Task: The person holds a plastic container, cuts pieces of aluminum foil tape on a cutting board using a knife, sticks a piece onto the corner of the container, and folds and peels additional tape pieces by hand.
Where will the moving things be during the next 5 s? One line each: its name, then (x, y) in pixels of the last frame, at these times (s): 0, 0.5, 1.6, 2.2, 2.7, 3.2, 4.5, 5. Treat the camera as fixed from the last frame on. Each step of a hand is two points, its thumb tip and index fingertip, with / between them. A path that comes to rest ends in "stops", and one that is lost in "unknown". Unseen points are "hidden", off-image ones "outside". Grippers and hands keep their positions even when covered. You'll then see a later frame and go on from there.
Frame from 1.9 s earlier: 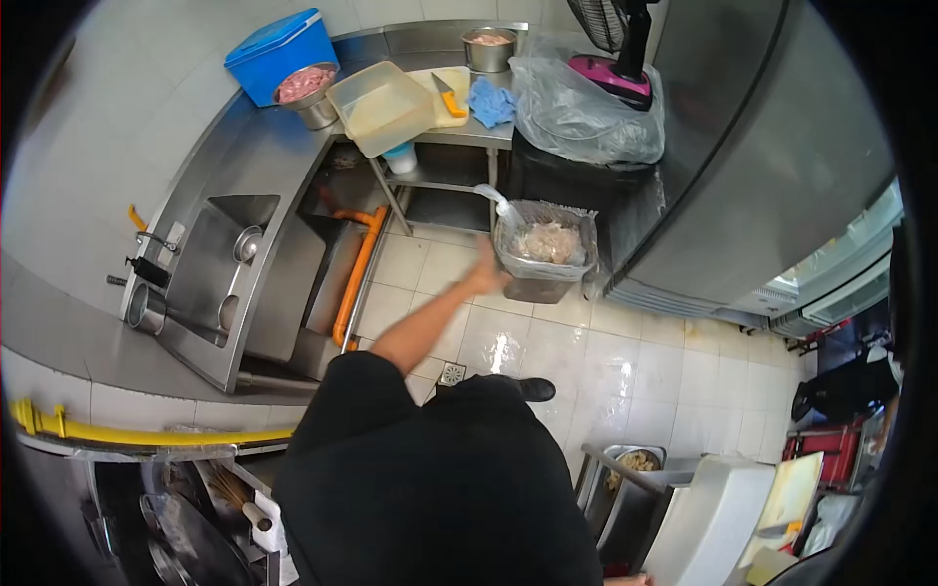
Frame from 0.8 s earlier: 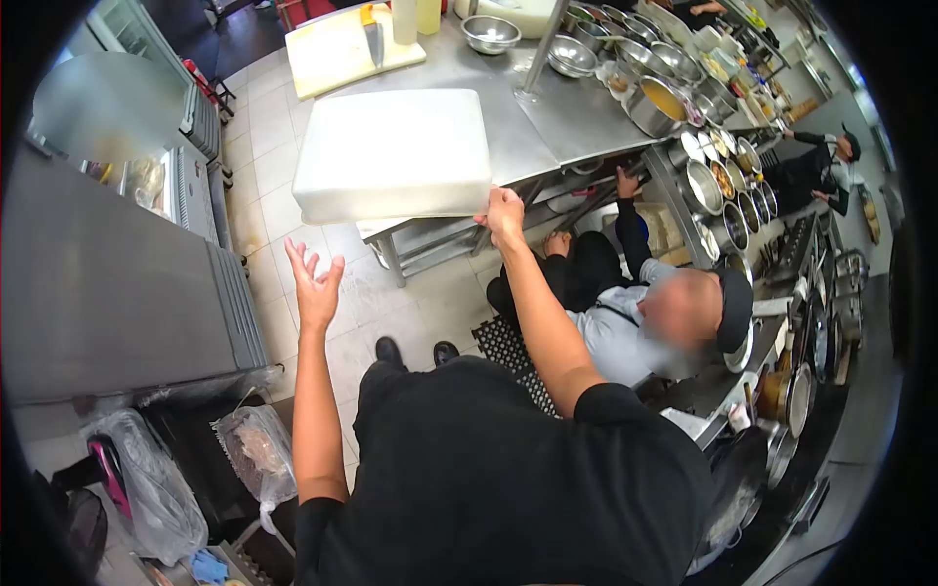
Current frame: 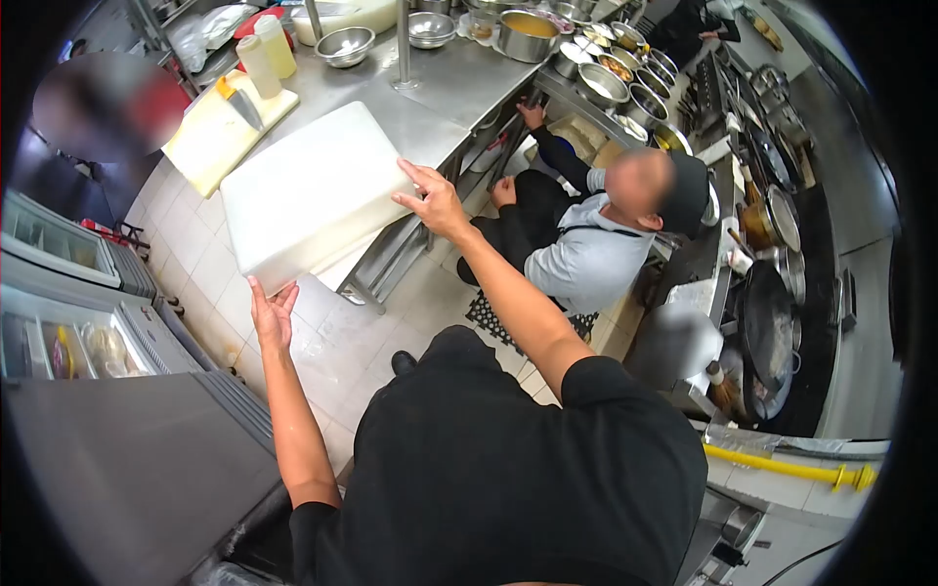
translucent plastic container: (318, 195) (313, 181) (330, 166) (334, 175) (339, 183) (348, 189) (338, 193) (339, 191)
left hand: (251, 278)/(269, 269) (200, 273)/(225, 226) (353, 177)/(377, 135) (437, 219)/(416, 166) (450, 243)/(435, 178) (418, 256)/(402, 198) (394, 260)/(371, 209) (390, 256)/(368, 207)
right hand: (397, 195)/(403, 157) (405, 153)/(410, 126) (419, 141)/(416, 131) (451, 167)/(442, 149) (449, 180)/(447, 169) (435, 217)/(432, 177) (425, 227)/(416, 184) (428, 206)/(413, 181)

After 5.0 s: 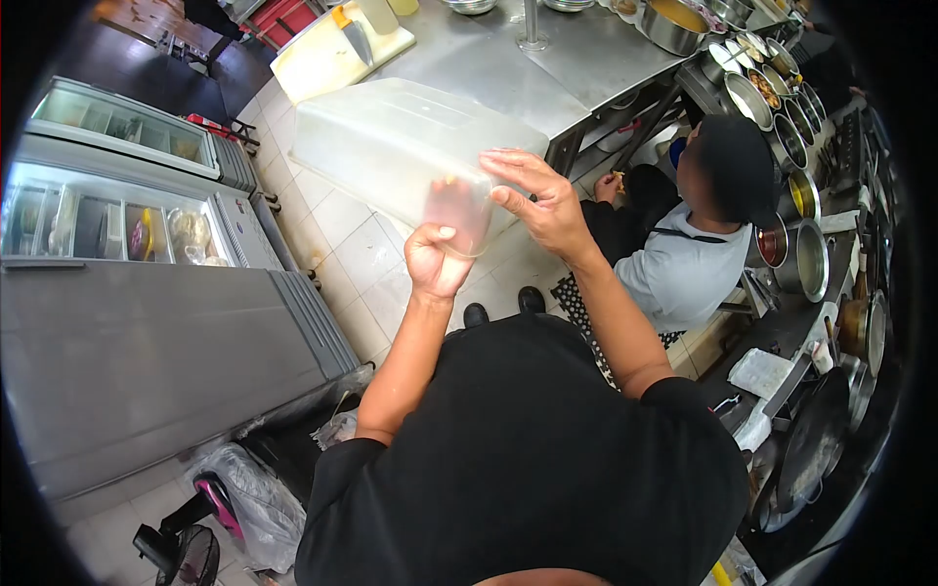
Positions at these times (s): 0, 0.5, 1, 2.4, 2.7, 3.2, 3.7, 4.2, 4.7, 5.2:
translucent plastic container: (413, 155) (415, 148) (423, 118) (431, 110) stops
flattened roll of aluminum foil tape: hidden hidden hidden (534, 56) (575, 44) (531, 151) (480, 182) (443, 218) (424, 222) (414, 227)
left hand: (446, 236)/(437, 180) (444, 237)/(443, 186) (483, 191)/(492, 188) (441, 297)/(441, 284) (439, 312)/(435, 296) (506, 176)/(495, 144) (469, 197)/(448, 165) (416, 228)/(405, 204) (394, 231)/(395, 218) (411, 235)/(408, 223)
right hand: (494, 198)/(485, 166) (487, 204)/(480, 172) (483, 167)/(480, 142) (546, 77)/(554, 52) (590, 74)/(597, 71) (589, 189)/(565, 180) (537, 207)/(513, 217) (492, 201)/(488, 188) (460, 199)/(467, 181) (447, 220)/(424, 213)

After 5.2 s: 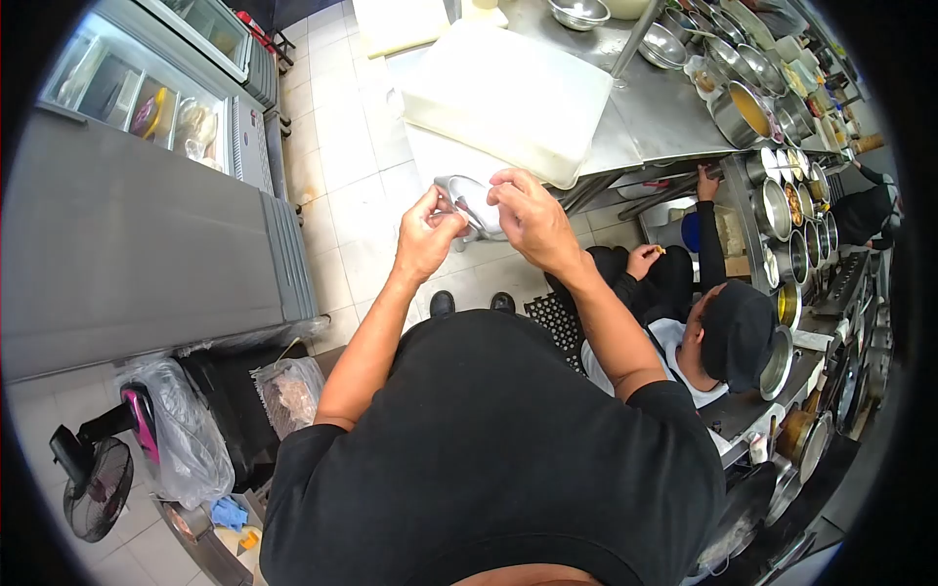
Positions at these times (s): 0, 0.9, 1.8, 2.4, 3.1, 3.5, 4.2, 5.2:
flattened roll of aluminum foil tape: (469, 207) (479, 223) (469, 214) (408, 187) (449, 169) (444, 180) (361, 198) (239, 146)
left hand: (462, 213)/(460, 200) (467, 216)/(461, 201) (461, 202)/(457, 187) (379, 170)/(392, 164) (442, 155)/(432, 138) (436, 160)/(424, 153) (356, 183)/(350, 179) (234, 141)/(235, 134)
right hand: (505, 213)/(488, 198) (500, 221)/(499, 212) (520, 215)/(521, 210) (663, 210)/(661, 197) (566, 239)/(560, 220) (497, 209)/(499, 190) (434, 172)/(427, 163) (253, 139)/(258, 131)

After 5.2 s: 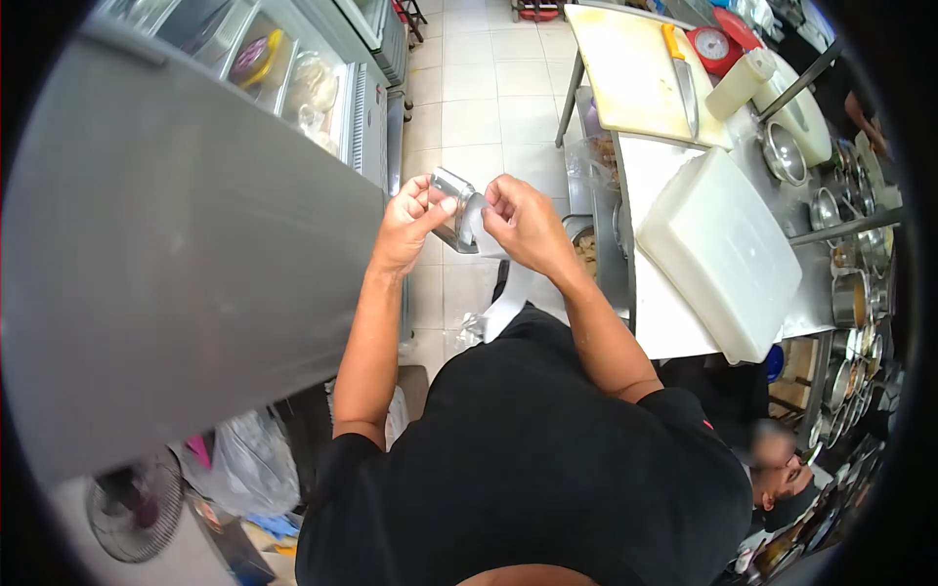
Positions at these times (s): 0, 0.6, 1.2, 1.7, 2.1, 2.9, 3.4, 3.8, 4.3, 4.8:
flattened roll of aluminum foil tape: (457, 211) (475, 72) (538, 46) (555, 61) (572, 72) (581, 87) (556, 79) (555, 80) (561, 81) (559, 94)
left hand: (451, 202)/(445, 182) (468, 56)/(473, 61) (534, 31)/(540, 40) (553, 51)/(561, 59) (574, 49)/(585, 57) (574, 65)/(583, 73) (544, 69)/(556, 82) (554, 75)/(559, 88) (556, 89)/(560, 93) (552, 94)/(556, 96)
right hand: (486, 215)/(494, 205) (506, 62)/(489, 83) (551, 67)/(564, 66) (558, 76)/(556, 76) (584, 86)/(587, 88) (591, 105)/(607, 109) (587, 88)/(595, 96) (574, 92)/(578, 98) (571, 92)/(571, 96) (577, 105)/(575, 107)

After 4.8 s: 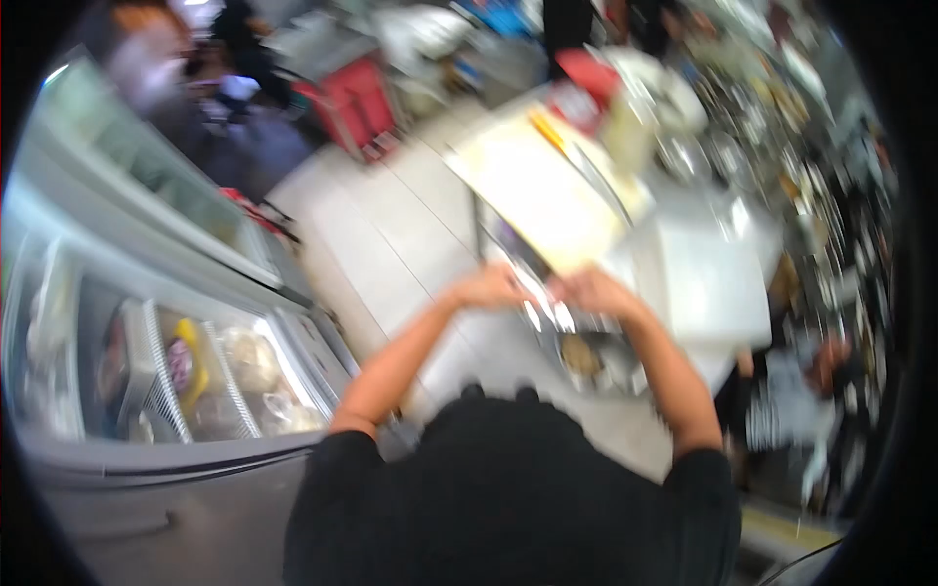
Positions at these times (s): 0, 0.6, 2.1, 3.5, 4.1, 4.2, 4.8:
flattened roll of aluminum foil tape: (533, 294) (516, 293) (423, 261) (479, 115) (482, 119) stops
left hand: (532, 303)/(530, 297) (525, 308)/(516, 307) (421, 270)/(429, 264) (487, 129)/(486, 124) (486, 127)/(487, 124) (486, 127)/(491, 125) (491, 134)/(499, 131)
right hand: (555, 296)/(552, 297) (530, 298)/(533, 300) (442, 250)/(445, 258) (554, 136)/(563, 136) (554, 142)/(559, 136) (554, 139)/(560, 133) (527, 114)/(545, 102)

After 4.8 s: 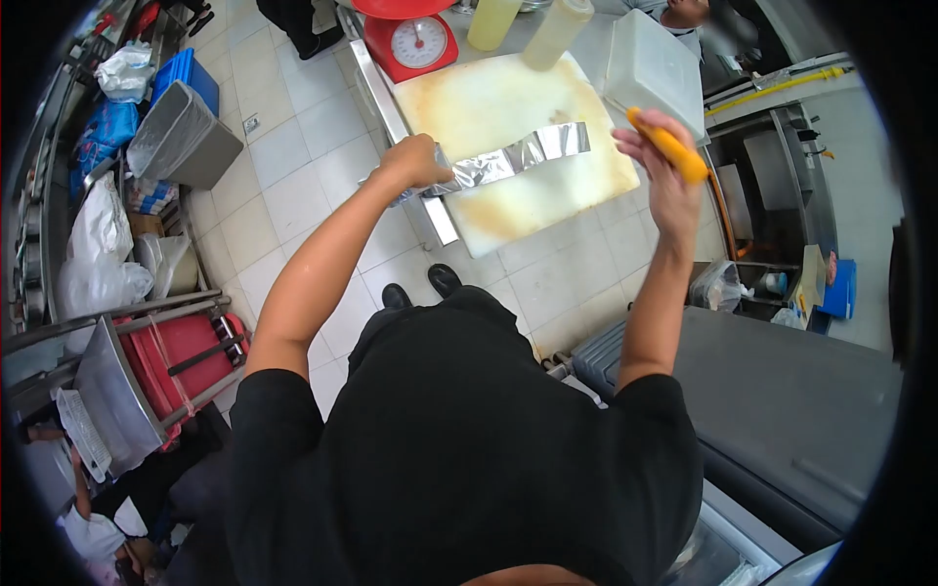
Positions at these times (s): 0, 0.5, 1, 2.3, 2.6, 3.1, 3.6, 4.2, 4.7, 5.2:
flattened roll of aluminum foil tape: (410, 176) (417, 201) (426, 219) (425, 225) (424, 220) (418, 218) (421, 216) (324, 239) (519, 78) (720, 94)
large knife with a yellow-orange handle: (645, 125) (624, 201) (539, 270) (510, 283) (508, 280) (508, 278) (494, 250) (491, 117) (516, 124) (642, 109)
left hand: (450, 177)/(424, 163) (451, 202)/(428, 188) (459, 215)/(436, 198) (464, 210)/(438, 202) (464, 214)/(440, 200) (466, 216)/(443, 200) (463, 215)/(441, 200) (321, 207)/(332, 208) (525, 90)/(513, 66) (726, 98)/(722, 93)
right hand: (642, 142)/(644, 113) (641, 293)/(645, 232) (544, 298)/(543, 289) (525, 316)/(528, 313) (524, 319)/(527, 312) (519, 309)/(528, 308) (505, 274)/(513, 270) (519, 135)/(524, 127) (528, 117)/(530, 107) (721, 116)/(724, 105)

